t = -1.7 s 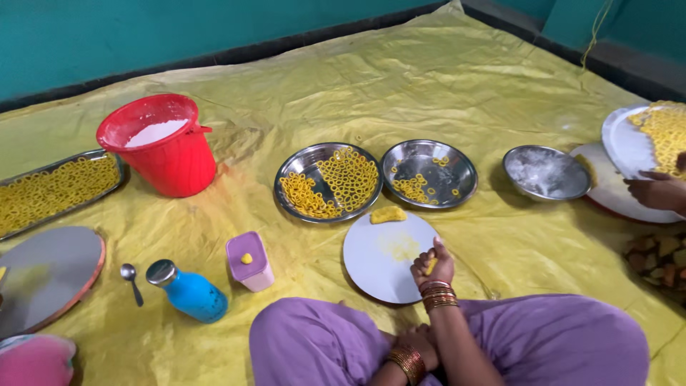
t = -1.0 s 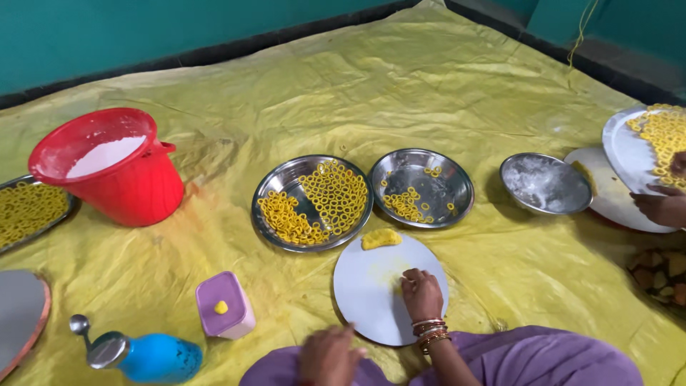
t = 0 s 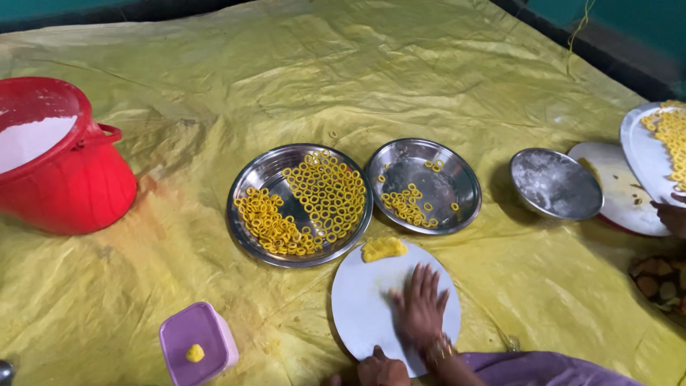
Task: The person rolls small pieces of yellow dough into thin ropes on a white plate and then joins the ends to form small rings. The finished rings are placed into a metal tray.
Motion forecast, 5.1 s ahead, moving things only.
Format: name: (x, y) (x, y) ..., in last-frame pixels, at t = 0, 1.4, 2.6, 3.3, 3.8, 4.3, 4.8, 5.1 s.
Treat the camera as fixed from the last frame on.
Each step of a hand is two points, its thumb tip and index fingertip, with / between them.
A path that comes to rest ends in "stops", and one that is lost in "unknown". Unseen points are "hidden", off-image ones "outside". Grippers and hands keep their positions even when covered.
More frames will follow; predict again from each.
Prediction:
left hand: (398, 369)/(391, 367) (383, 371)/(370, 362) (364, 352)/(362, 357) (365, 362)/(363, 366) (367, 357)/(364, 361) (365, 352)/(364, 361) (378, 362)/(365, 360) (339, 319)/(341, 310)
right hand: (391, 291)/(425, 265) (382, 294)/(412, 268) (367, 339)/(377, 310) (393, 263)/(426, 245) (369, 321)/(397, 285) (377, 345)/(386, 304) (394, 253)/(429, 234) (358, 346)/(390, 310)

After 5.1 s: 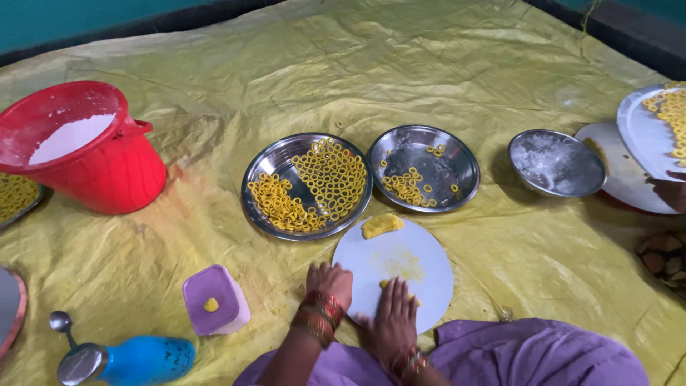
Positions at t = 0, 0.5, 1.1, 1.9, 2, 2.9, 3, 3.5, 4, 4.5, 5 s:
yellow dough rope: (399, 292) (405, 270) (411, 248) (410, 262) (404, 274) (394, 302) (394, 299) (395, 274) (388, 288) stops
short yellow dough piece: hidden hidden hidden hidden hidden hidden hidden hidden (361, 257) (372, 228) (385, 226)
left hand: (345, 287)/(347, 279) (358, 291)/(353, 255) (359, 296)/(352, 251) (352, 286)/(352, 252) (359, 285)/(351, 252) (384, 311)/(395, 279) (388, 309)/(393, 290) (384, 266)/(381, 261) (356, 249)/(355, 248) (359, 255)/(347, 235) (350, 271)/(348, 259)
right hand: (363, 313)/(393, 280) (399, 236)/(434, 222) (407, 227)/(441, 216) (373, 258)/(401, 235) (360, 284)/(389, 255) (394, 311)/(399, 284) (395, 306)/(397, 293) (389, 279)/(392, 268) (382, 281)/(381, 256) (380, 226)/(379, 209) (394, 222)/(398, 214)

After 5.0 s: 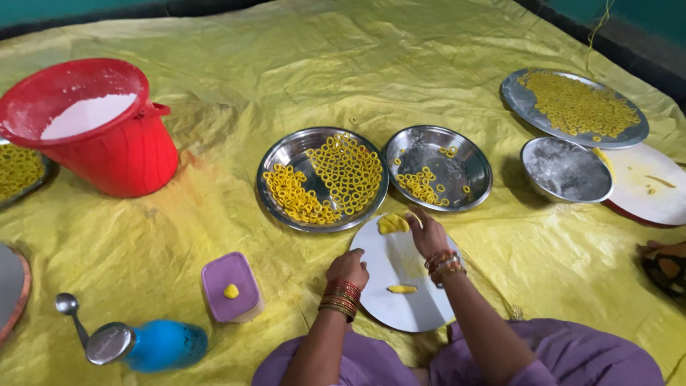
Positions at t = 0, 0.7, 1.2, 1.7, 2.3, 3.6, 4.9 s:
yellow dough rope: (402, 288) hidden hidden (401, 283) hidden (402, 263) (410, 260)
left hand: (363, 265)/(361, 253) (359, 267)/(360, 270) (360, 270)/(361, 267) (356, 270)/(358, 270) (355, 270)/(359, 268) (348, 270)/(358, 256) (349, 269)/(358, 257)
right hand: (410, 218)/(413, 211) (387, 241)/(426, 221) (387, 244)/(422, 219) (373, 304)/(401, 266) (366, 286)/(392, 253) (372, 260)/(405, 233) (399, 255)/(427, 231)

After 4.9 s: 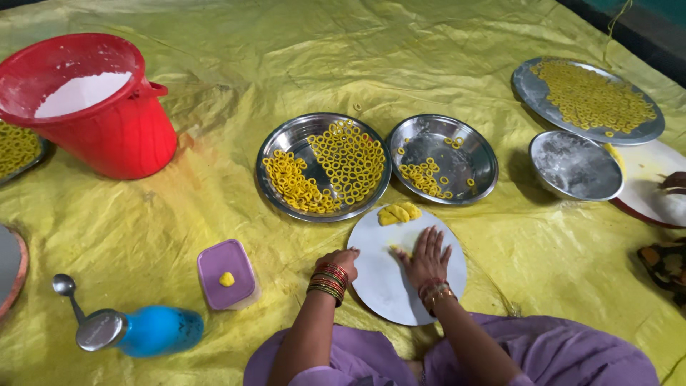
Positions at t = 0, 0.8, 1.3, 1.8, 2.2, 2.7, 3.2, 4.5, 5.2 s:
yellow dough rope: (409, 255) (418, 256) (413, 257) (412, 267) (409, 266) (409, 267) (412, 265) (411, 273) (410, 278)
right hand: (399, 250)/(428, 227) (381, 256)/(413, 230) (371, 255)/(405, 232) (361, 275)/(389, 244) (361, 266)/(389, 237) (365, 273)/(396, 243) (374, 266)/(407, 239) (379, 290)/(413, 262) (429, 302)/(435, 297)

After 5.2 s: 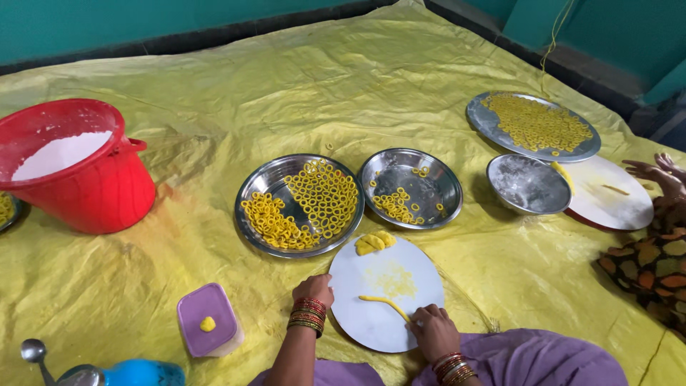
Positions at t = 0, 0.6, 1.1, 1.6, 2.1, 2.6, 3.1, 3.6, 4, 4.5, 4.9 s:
yellow dough rope: (389, 303) (366, 295) (379, 307) (379, 289) (377, 284) (373, 284) (376, 300) (381, 310) (376, 285) (382, 307) (381, 298)
left hand: (331, 289)/(329, 278) (324, 277)/(317, 269) (326, 280)/(320, 274) (323, 279)/(317, 272) (328, 277)/(323, 275) (325, 276)/(322, 273) (328, 275)/(325, 274) (325, 274)/(321, 270) stops
right hand: (409, 325)/(415, 320) (377, 285)/(378, 283) (388, 342)/(381, 303) (337, 320)/(348, 279) (334, 308)/(344, 270) (331, 308)/(337, 269) (339, 340)/(348, 295) (352, 362)/(363, 312) (335, 303)/(354, 265) (341, 356)/(350, 309) (333, 338)/(348, 294)

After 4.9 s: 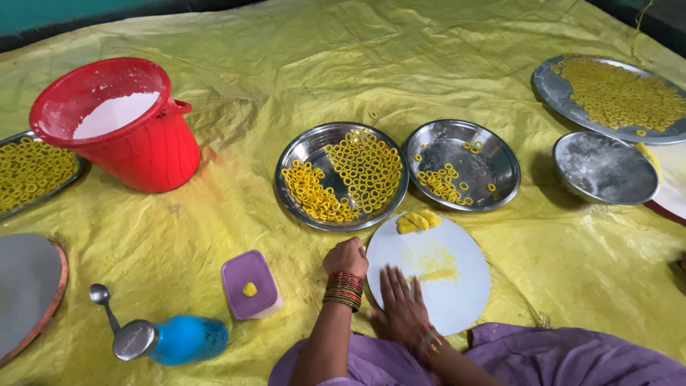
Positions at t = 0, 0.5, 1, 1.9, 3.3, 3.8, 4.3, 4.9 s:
yellow dough rope: (420, 278) (415, 259) (417, 273) (423, 268) (433, 272) (432, 264) (437, 286) (437, 286)
left hand: (363, 248)/(357, 247) (362, 248)/(357, 247) (363, 249)/(357, 247) (363, 255)/(355, 249) (364, 255)/(356, 245) (365, 258)/(357, 251) (376, 259)/(370, 248) (407, 296)/(406, 267)
right hand: (368, 312)/(385, 270) (369, 275)/(385, 236) (377, 297)/(389, 254) (382, 285)/(404, 245) (398, 284)/(429, 251) (405, 265)/(432, 235) (414, 314)/(443, 278) (423, 308)/(444, 277)

